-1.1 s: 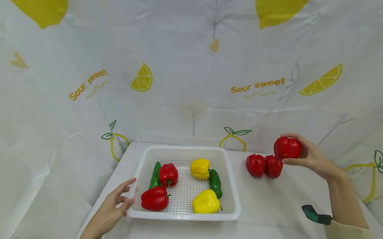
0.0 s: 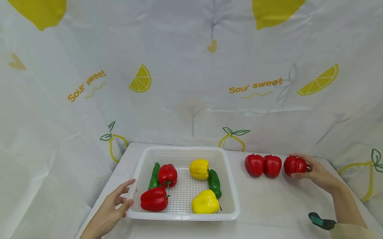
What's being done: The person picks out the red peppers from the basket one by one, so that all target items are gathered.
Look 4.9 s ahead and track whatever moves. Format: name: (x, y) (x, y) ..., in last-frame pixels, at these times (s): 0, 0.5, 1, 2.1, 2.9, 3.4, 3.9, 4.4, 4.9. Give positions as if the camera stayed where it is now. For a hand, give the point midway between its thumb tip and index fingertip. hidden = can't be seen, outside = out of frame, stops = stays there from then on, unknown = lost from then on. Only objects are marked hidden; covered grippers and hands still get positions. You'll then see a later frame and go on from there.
right hand: (296, 166) (293, 167) (293, 165) (296, 161) (287, 147) (262, 145) (242, 148) (220, 151) (200, 151)

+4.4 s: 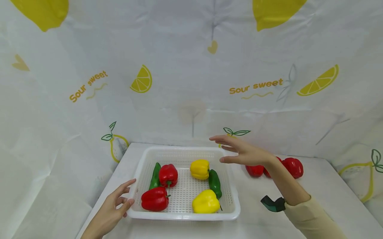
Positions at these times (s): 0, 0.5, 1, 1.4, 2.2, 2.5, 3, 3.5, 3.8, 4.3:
red bell pepper: (168, 175) (168, 175) (168, 175) (168, 175) (168, 175) (168, 176) (169, 177) (170, 172) (173, 166) (181, 155)
right hand: (220, 151) (201, 151) (185, 156) (177, 162) (171, 171) (171, 173) (171, 176) (173, 170) (175, 164) (183, 152)

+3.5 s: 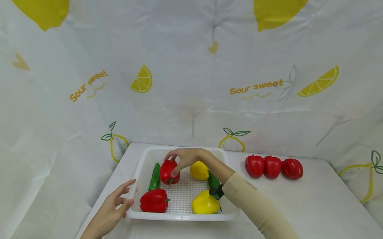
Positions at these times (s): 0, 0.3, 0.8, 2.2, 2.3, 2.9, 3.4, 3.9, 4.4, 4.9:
red bell pepper: (169, 172) (173, 166) (181, 155) (224, 151) (226, 151) (232, 152) (234, 150) (236, 151) (238, 152) (238, 154)
right hand: (173, 170) (175, 164) (183, 153) (225, 150) (227, 152) (237, 152) (242, 150) (246, 148) stops

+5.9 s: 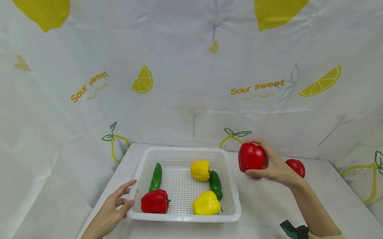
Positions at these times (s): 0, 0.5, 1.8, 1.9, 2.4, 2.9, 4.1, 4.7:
red bell pepper: (251, 157) (256, 163) (261, 186) (262, 187) (263, 188) stops
right hand: (251, 158) (258, 164) (264, 187) (264, 187) (265, 189) (265, 188) (269, 185) (266, 170)

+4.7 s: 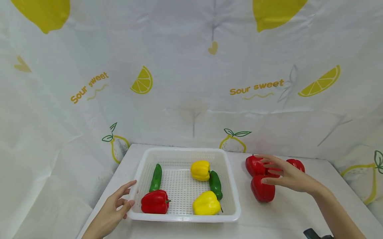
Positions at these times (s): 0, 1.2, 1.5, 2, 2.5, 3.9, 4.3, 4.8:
red bell pepper: (155, 202) (155, 202) (155, 202) (155, 202) (155, 202) (162, 203) (164, 202) (171, 191)
right hand: (265, 170) (217, 160) (206, 160) (186, 163) (166, 182) (162, 204) (164, 204) (172, 193)

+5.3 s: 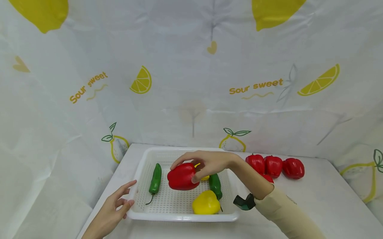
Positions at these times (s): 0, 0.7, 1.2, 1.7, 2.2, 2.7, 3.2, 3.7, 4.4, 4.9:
red bell pepper: (183, 177) (201, 168) (212, 161) (222, 162) (227, 163) (230, 162) (233, 158) (236, 157) (251, 160) (271, 165)
right hand: (187, 178) (206, 168) (220, 156) (227, 155) (228, 162) (232, 160) (235, 156) (237, 158) (252, 162) (272, 167)

